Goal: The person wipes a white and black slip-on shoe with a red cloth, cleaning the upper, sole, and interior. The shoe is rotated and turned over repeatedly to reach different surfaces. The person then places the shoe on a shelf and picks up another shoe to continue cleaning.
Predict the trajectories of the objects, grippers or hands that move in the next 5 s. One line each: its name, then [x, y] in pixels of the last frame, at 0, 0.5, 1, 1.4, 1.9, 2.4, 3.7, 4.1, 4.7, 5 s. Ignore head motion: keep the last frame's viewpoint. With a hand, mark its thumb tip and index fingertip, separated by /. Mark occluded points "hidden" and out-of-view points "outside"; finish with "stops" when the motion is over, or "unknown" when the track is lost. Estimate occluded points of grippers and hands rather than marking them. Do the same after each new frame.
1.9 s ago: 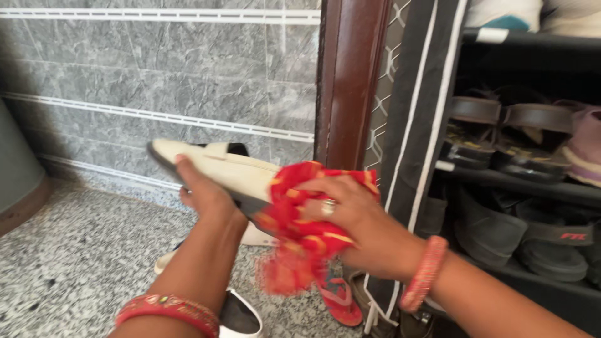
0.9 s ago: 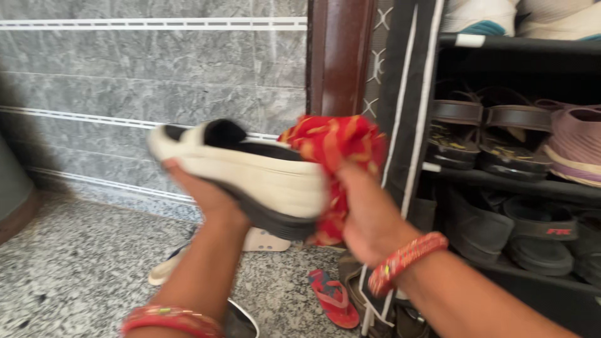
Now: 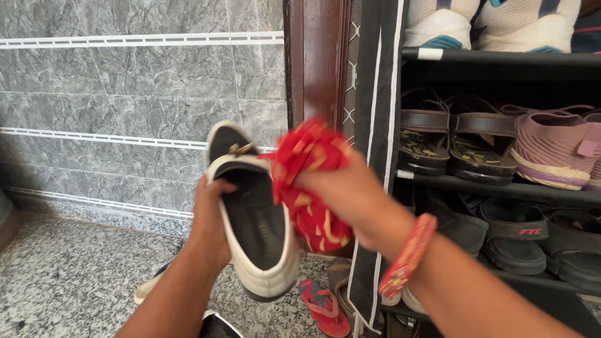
white and black loafer: [252, 208] [266, 259] [258, 198] [235, 208] [285, 227] [285, 229] [218, 189] [274, 214] [229, 187] [244, 158]
red cloth with yellow stripes: [312, 178] [295, 175] [251, 190] [320, 125] [335, 115] [323, 130] [271, 185] [299, 175] [293, 203] [323, 193]
left hand: [237, 184]/[237, 165] [262, 191]/[275, 167] [238, 175]/[243, 160] [224, 190]/[203, 169] [274, 194]/[267, 158] [269, 206]/[268, 169] [220, 187]/[224, 171] [260, 187]/[275, 181] [216, 168]/[194, 170] [213, 148]/[252, 150]
right hand: [294, 172]/[291, 149] [282, 173]/[286, 141] [239, 210]/[255, 168] [297, 142]/[298, 105] [305, 125]/[323, 88] [290, 147]/[297, 112] [274, 205]/[267, 183] [293, 182]/[286, 170] [288, 212]/[280, 185] [308, 192]/[298, 174]

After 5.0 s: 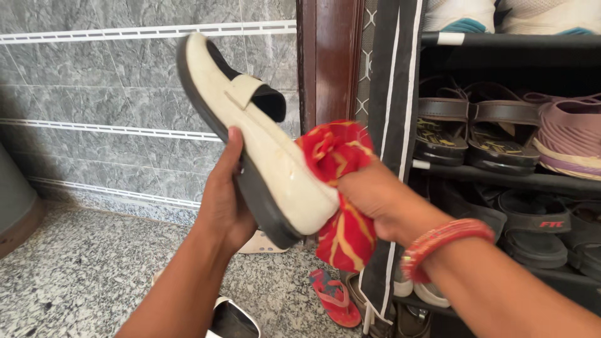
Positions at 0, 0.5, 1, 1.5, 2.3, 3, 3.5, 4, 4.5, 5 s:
white and black loafer: [261, 146] [232, 167] [275, 156] [231, 130] [239, 186] [283, 237] [226, 159] [202, 170] [268, 172] [266, 203]
red cloth with yellow stripes: [340, 183] [321, 162] [354, 140] [307, 144] [295, 167] [284, 178] [285, 205] [290, 195] [351, 126] [336, 170]
left hand: [231, 134]/[268, 138] [210, 153]/[238, 165] [238, 155]/[276, 153] [259, 144]/[269, 139] [218, 148]/[214, 150] [261, 143]/[275, 134] [212, 154]/[211, 168] [191, 172]/[203, 177] [206, 181]/[239, 142] [207, 151]/[245, 142]
right hand: [325, 181]/[315, 163] [306, 164]/[324, 140] [347, 129]/[324, 131] [282, 190]/[300, 138] [279, 216]/[289, 151] [278, 213]/[269, 176] [283, 238]/[276, 196] [280, 218]/[293, 179] [338, 140]/[305, 145] [314, 205]/[304, 212]

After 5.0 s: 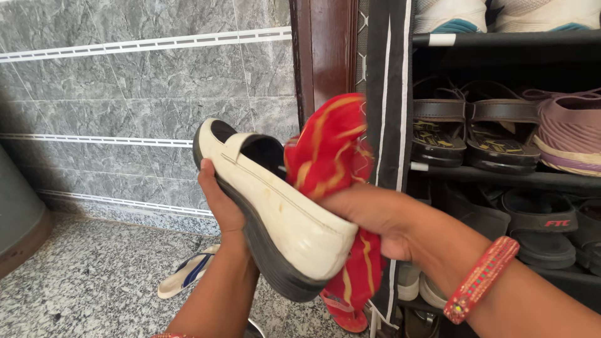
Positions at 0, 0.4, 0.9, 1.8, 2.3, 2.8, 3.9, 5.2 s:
white and black loafer: [268, 208] [313, 211] [322, 220] [334, 237] [336, 251] [333, 233] [302, 243] [243, 206]
red cloth with yellow stripes: [333, 174] [355, 174] [367, 94] [331, 135] [310, 161] [323, 149] [302, 179] [331, 205]
left hand: [208, 160]/[245, 149] [264, 151]/[306, 158] [266, 149]/[323, 164] [310, 163]/[322, 170] [294, 166]/[315, 173] [318, 194]/[306, 175] [295, 183]/[289, 171] [218, 184]/[253, 179]
right hand: [312, 209]/[304, 216] [343, 163]/[327, 157] [351, 111]/[332, 118] [319, 164]/[324, 155] [301, 191]/[303, 164] [316, 161]/[324, 154] [315, 190]/[326, 182] [309, 144]/[291, 165]

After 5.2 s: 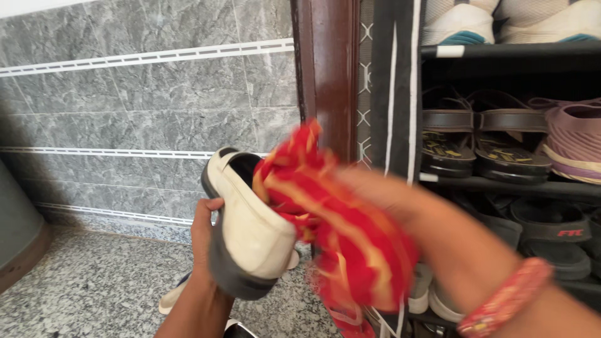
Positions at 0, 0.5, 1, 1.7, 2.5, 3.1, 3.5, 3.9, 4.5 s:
white and black loafer: [246, 221] [268, 241] [320, 237] [313, 245] [335, 236] [262, 218] [287, 149] [308, 171] [245, 182]
red cloth with yellow stripes: [338, 221] [270, 201] [344, 194] [341, 209] [361, 217] [305, 241] [303, 211] [343, 197] [330, 208]
left hand: [221, 199]/[256, 194] [220, 172]/[275, 172] [256, 159]/[301, 161] [246, 161]/[292, 163] [283, 160]/[314, 165] [232, 150]/[262, 156] [256, 168]/[288, 177] [275, 175]/[295, 194] [238, 189]/[217, 183]
right hand: [315, 160]/[296, 180] [291, 242]/[292, 232] [298, 224]/[295, 219] [295, 238]/[287, 237] [325, 238]/[317, 223] [275, 279]/[276, 248] [281, 252]/[276, 223] [315, 220]/[300, 193] [334, 228]/[335, 211]

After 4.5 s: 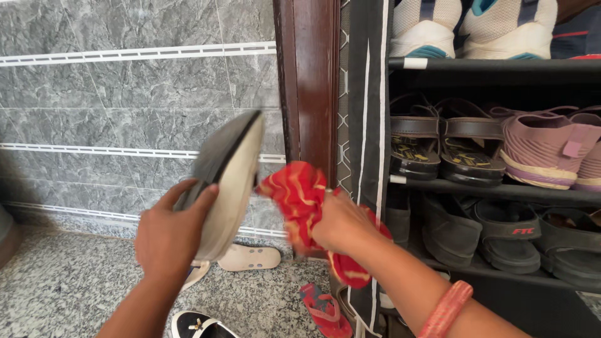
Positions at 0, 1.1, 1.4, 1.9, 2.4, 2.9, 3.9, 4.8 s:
white and black loafer: [225, 183] [264, 180] [249, 146] [270, 171] [258, 128] [199, 204] [263, 225] [211, 211]
red cloth with yellow stripes: [310, 208] [305, 214] [273, 202] [297, 207] [288, 203] [277, 213] [285, 220] [272, 222]
left hand: [218, 190]/[197, 184] [229, 187]/[255, 206] [217, 175]/[246, 181] [237, 179]/[262, 190] [225, 178]/[238, 164] [131, 169]/[196, 153] [208, 165]/[278, 176] [160, 165]/[207, 162]
right hand: [313, 228]/[315, 211] [293, 191]/[278, 189] [269, 235]/[257, 214] [298, 237]/[280, 221] [251, 192]/[255, 182] [253, 197]/[250, 193] [260, 251]/[258, 252] [278, 273]/[266, 265]

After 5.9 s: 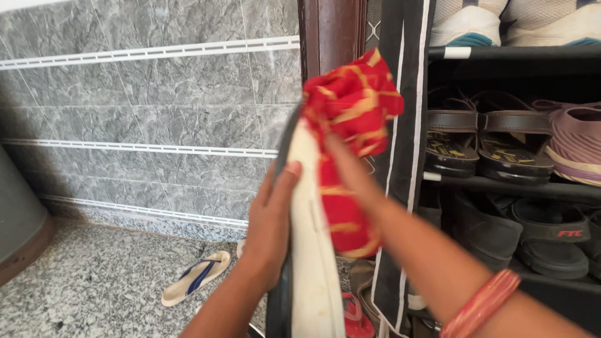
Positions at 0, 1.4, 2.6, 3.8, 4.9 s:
white and black loafer: [308, 235] [182, 169] [282, 210] [278, 213] [270, 257]
red cloth with yellow stripes: [349, 136] [253, 201] [312, 182] [334, 144] [277, 206]
left hand: [290, 167]/[292, 159] [175, 181]/[186, 189] [244, 172]/[270, 171] [272, 188]/[274, 167] [273, 210]/[252, 159]
right hand: [328, 137]/[315, 134] [246, 220]/[247, 181] [308, 157]/[292, 164] [329, 152]/[336, 129] [267, 227]/[266, 181]

